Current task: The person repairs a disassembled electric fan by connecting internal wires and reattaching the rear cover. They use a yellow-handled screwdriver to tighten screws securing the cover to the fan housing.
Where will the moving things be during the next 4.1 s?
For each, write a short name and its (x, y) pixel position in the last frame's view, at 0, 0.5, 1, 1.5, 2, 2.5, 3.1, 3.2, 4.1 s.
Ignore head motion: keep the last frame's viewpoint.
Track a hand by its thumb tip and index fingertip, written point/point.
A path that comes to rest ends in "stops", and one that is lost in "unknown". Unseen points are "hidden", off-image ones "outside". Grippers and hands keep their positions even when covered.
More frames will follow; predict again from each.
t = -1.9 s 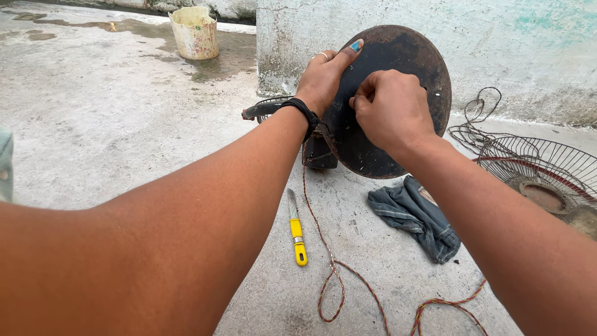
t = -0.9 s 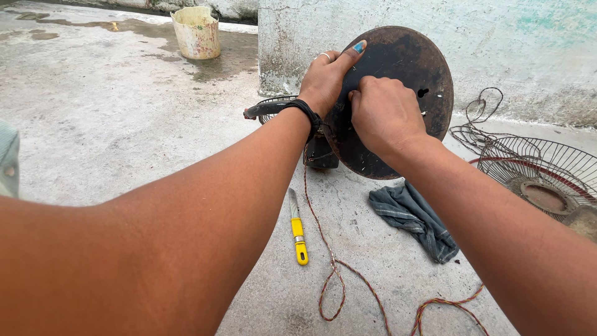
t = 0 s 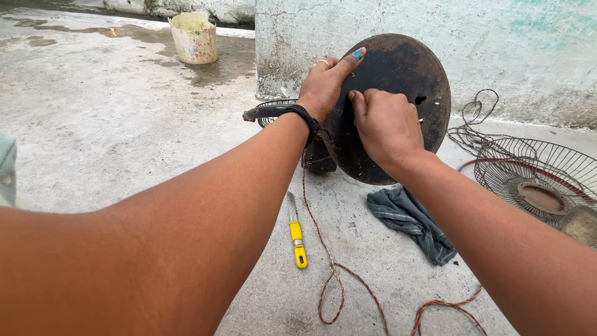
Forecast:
right hand: (351, 92)/(362, 116) (357, 107)/(363, 100) (352, 105)/(355, 104) (353, 101)/(356, 100) (351, 104)/(354, 104) (354, 101)/(356, 102) (352, 101)/(358, 105) stops

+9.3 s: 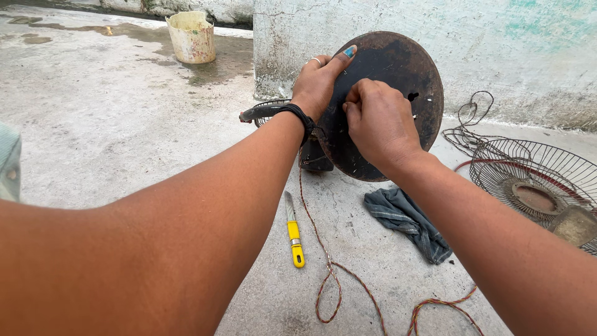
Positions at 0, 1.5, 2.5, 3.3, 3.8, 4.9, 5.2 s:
yellow-handled knife: (294, 231) (294, 231) (294, 231) (302, 252) (453, 91) (443, 80) (448, 73)
right hand: (349, 105)/(354, 105) (348, 99)/(361, 111) (302, 223)/(303, 213) (324, 258)/(310, 249) (456, 100)/(445, 86) (448, 92)/(437, 76) (457, 86)/(437, 68)

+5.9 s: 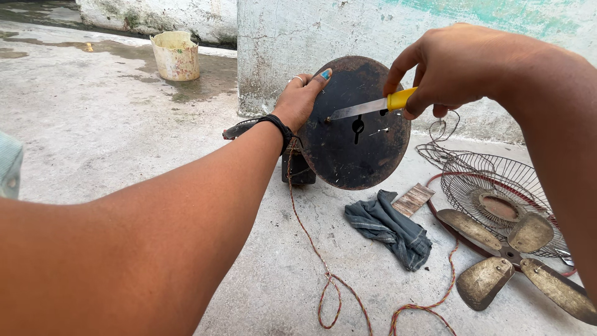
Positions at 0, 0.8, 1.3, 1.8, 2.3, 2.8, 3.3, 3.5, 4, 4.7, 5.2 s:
yellow-handled knife: (399, 100) (392, 103) (388, 102) (393, 106) (389, 104) (389, 106) (389, 104) (388, 104) (385, 104) (385, 107) (382, 119)
right hand: (415, 115)/(395, 93) (396, 104)/(396, 103) (393, 98)/(390, 98) (404, 132)/(390, 102) (395, 112)/(392, 102) (389, 106)/(380, 99) (392, 114)/(377, 104) (388, 112)/(375, 103) (387, 110)/(374, 103) (390, 123)/(384, 101) (385, 116)/(394, 118)

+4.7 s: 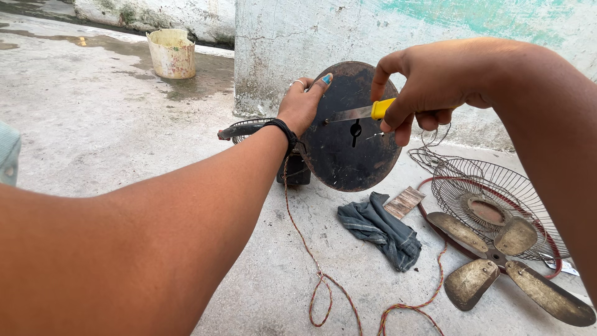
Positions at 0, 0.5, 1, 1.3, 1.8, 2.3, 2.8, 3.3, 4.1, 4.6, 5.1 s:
yellow-handled knife: (383, 110) (380, 122) (382, 113) (380, 117) (385, 109) (379, 112) (378, 112) (374, 111) (417, 127) (339, 270) (339, 270)
right hand: (387, 126)/(382, 105) (382, 120)/(392, 121) (384, 112)/(393, 114) (378, 114)/(389, 113) (387, 112)/(396, 108) (381, 116)/(386, 110) (384, 122)/(384, 109) (373, 106)/(383, 115) (415, 127)/(421, 133) (346, 140)/(346, 141) (330, 127)/(330, 122)

